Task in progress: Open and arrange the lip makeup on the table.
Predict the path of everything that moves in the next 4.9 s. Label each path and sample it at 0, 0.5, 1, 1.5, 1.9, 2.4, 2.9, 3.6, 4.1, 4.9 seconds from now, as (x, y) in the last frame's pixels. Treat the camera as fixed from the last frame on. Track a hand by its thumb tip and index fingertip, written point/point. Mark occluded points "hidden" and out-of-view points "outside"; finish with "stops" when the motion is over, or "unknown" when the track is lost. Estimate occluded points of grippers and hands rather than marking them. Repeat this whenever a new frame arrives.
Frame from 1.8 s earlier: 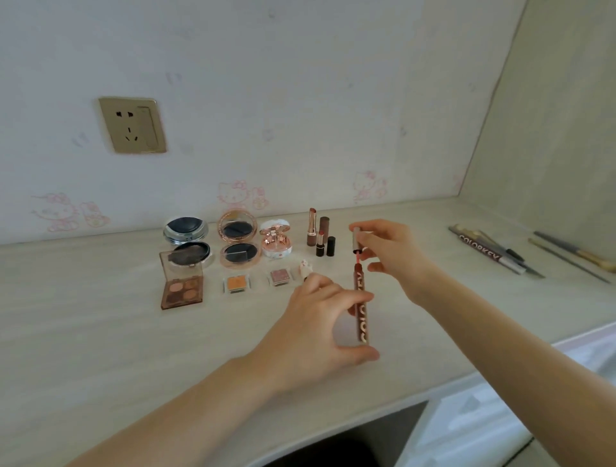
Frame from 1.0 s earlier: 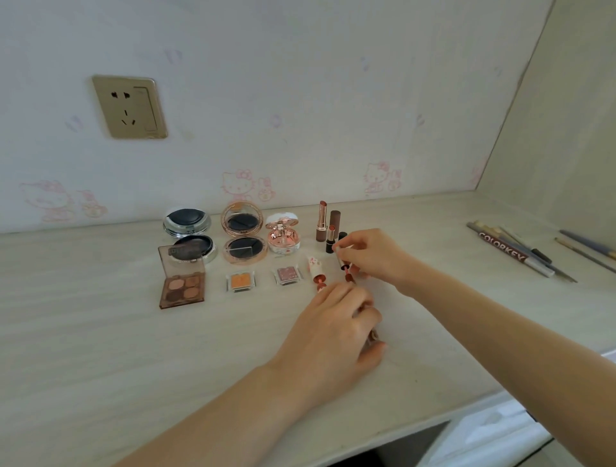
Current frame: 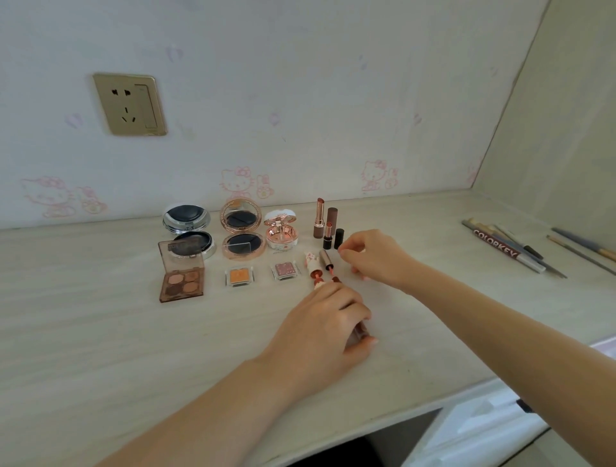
brown lip gloss with rose-gold cap: (336, 279) (351, 292) stops
red Colorkey lip gloss with silver cap: (506, 249) (506, 249) (506, 249) (517, 255) (503, 260) (475, 255) (360, 261) (234, 298) (232, 310) (225, 305)
left hand: (379, 334)/(372, 316) (415, 302)/(420, 296) (501, 273)/(501, 262) (502, 251)/(510, 239) (493, 252)/(495, 253) (467, 253)/(464, 252) (347, 267)/(345, 258) (200, 304)/(215, 308) (202, 314)/(214, 310) (200, 311)/(208, 303)
right hand: (345, 250)/(339, 255) (451, 282)/(439, 273) (553, 272)/(542, 264) (532, 260)/(534, 257) (528, 267)/(529, 266) (516, 254)/(507, 264) (406, 254)/(397, 270) (270, 286)/(260, 294) (266, 293)/(259, 309) (272, 292)/(263, 312)

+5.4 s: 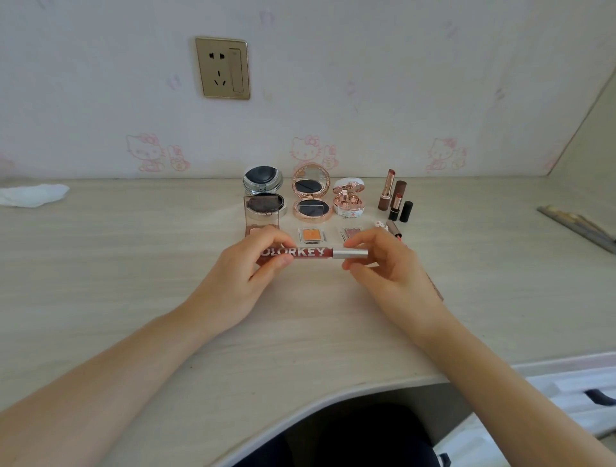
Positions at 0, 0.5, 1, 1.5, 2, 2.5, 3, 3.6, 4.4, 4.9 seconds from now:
red Colorkey lip gloss with silver cap: (310, 252) (311, 249) (320, 247) (416, 256) (484, 262) (459, 265) (444, 255) (427, 247) (434, 243) (460, 264)
left hand: (289, 255)/(296, 250) (287, 254)/(294, 249) (286, 260)/(295, 249) (407, 301)/(415, 274) (494, 322)/(491, 286) (483, 322)/(473, 290) (478, 322)/(467, 294) (470, 305)/(457, 284) (466, 300)/(456, 283) (475, 297)/(466, 270)
right hand: (347, 260)/(342, 245) (364, 247)/(353, 235) (384, 234)/(374, 225) (441, 203)/(427, 196) (474, 205)/(459, 200) (436, 220)/(420, 218) (424, 228)/(411, 227) (403, 219)/(407, 225) (418, 216)/(416, 224) (485, 264)/(469, 253)

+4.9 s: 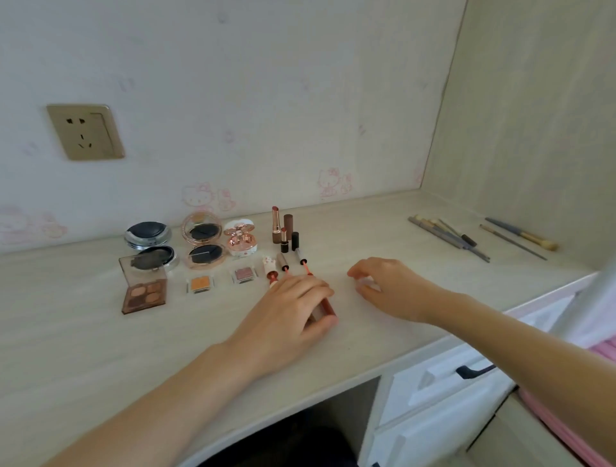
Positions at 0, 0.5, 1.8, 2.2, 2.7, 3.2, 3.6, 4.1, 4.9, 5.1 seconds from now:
red Colorkey lip gloss with silver cap: (317, 291) (284, 285) stops
grey makeup pencil: (434, 232) (434, 232) (438, 243) (429, 240) (363, 250) (244, 279) (174, 289) (163, 290) (157, 319) (156, 315)
grey pencil cap: hidden hidden hidden hidden (411, 252) (291, 277) (221, 284) (210, 296) (191, 309) (195, 303)
left hand: (339, 316)/(337, 291) (402, 276)/(396, 265) (424, 231)/(429, 232) (415, 234)/(417, 236) (349, 256)/(356, 239) (217, 286)/(217, 271) (147, 296)/(148, 290) (129, 298)/(132, 282) (167, 321)/(167, 308) (161, 319)/(158, 309)
right hand: (357, 281)/(347, 272) (444, 279)/(433, 269) (453, 243)/(455, 241) (456, 238)/(454, 239) (407, 256)/(407, 249) (291, 278)/(288, 276) (216, 290)/(208, 284) (210, 303)/(198, 293) (193, 307)/(189, 304) (202, 305)/(195, 298)

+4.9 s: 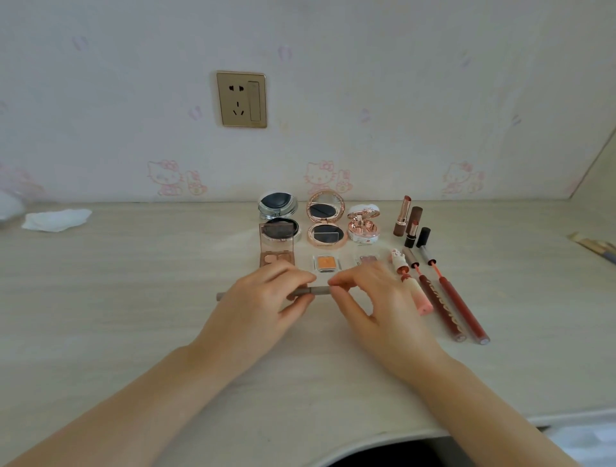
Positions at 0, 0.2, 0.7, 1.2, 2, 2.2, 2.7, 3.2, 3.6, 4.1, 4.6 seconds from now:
grey makeup pencil: (298, 292) (296, 288) (304, 298) (303, 290) (407, 268) (481, 272) (554, 298) (526, 319) (547, 311) (523, 303) (513, 301)
grey pencil cap: (333, 290) (334, 284) (326, 298) (338, 286) (450, 254) (502, 253) (530, 274) (513, 281) (519, 291) (485, 282) (479, 279)
left hand: (308, 296)/(312, 283) (301, 292)/(301, 282) (315, 293)/(292, 302) (296, 289)/(295, 287) (389, 258)/(387, 245) (449, 256)/(437, 239) (512, 269)/(501, 254) (487, 280)/(471, 276) (527, 335)/(501, 302) (499, 316)/(482, 293) (492, 310)/(474, 286)
right hand: (335, 288)/(331, 284) (341, 288)/(335, 279) (327, 299)/(322, 293) (342, 292)/(333, 278) (437, 257)/(436, 256) (479, 254)/(486, 253) (508, 270)/(501, 265) (487, 289)/(483, 273) (493, 297)/(489, 278) (469, 287)/(461, 271) (469, 282)/(460, 265)

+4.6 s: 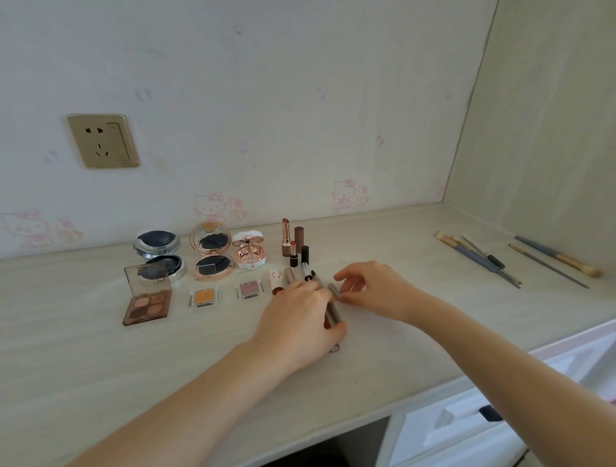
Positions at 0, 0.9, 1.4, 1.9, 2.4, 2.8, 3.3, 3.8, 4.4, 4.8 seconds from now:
white eyeliner pen: (475, 246) (475, 246) (475, 246) (477, 247) (494, 251) (490, 233) (410, 244) (257, 282) (178, 316) (171, 328)
dark eyeliner cap: (496, 261) (496, 261) (496, 261) (492, 264) (511, 260) (517, 239) (450, 248) (301, 280) (220, 308) (207, 322)
left hand: (347, 317)/(337, 297) (441, 284)/(441, 278) (464, 240)/(467, 234) (469, 232)/(474, 232) (474, 235)/(480, 238) (473, 222)/(474, 224) (400, 243)/(396, 241) (244, 286)/(244, 284) (165, 328)/(172, 323) (156, 329)/(158, 331)
right hand: (337, 293)/(333, 277) (504, 288)/(494, 276) (525, 253)/(516, 246) (495, 249)/(498, 248) (516, 255)/(512, 258) (513, 238)/(512, 238) (441, 246)/(438, 248) (307, 279)/(291, 280) (220, 307)/(210, 305) (208, 325)/(202, 317)

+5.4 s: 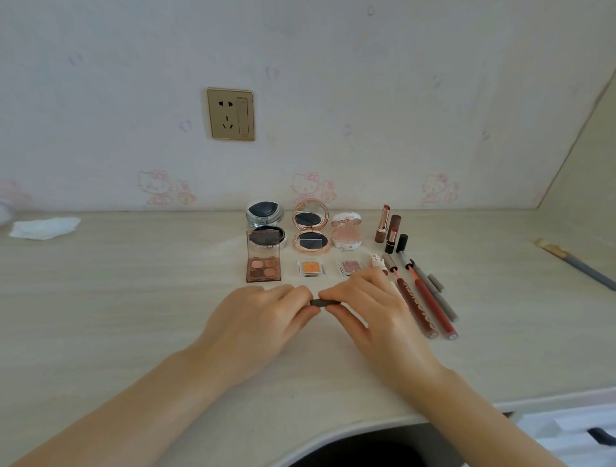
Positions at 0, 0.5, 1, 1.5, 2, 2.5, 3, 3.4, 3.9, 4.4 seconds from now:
white eyeliner pen: (308, 303) (312, 298) (316, 292) (319, 286) (378, 290) (454, 289) (455, 303) (448, 288) (456, 294) (454, 292)
dark eyeliner cap: (325, 302) (322, 301) (322, 306) (352, 281) (456, 255) (473, 271) (467, 277) (464, 279) (449, 282) (445, 281)
left hand: (314, 304)/(296, 310) (313, 301)/(300, 306) (318, 314)/(306, 308) (313, 293)/(326, 289) (391, 281)/(397, 270) (465, 265)/(470, 254) (471, 269)/(459, 256) (465, 284)/(461, 276) (465, 311)/(457, 296) (470, 304)/(454, 291)
right hand: (329, 301)/(325, 293) (327, 300)/(323, 288) (324, 303)/(322, 299) (357, 285)/(351, 271) (464, 257)/(460, 255) (482, 269)/(479, 268) (480, 274)/(473, 272) (475, 279)/(469, 274) (461, 288)/(458, 287) (463, 285)/(446, 266)

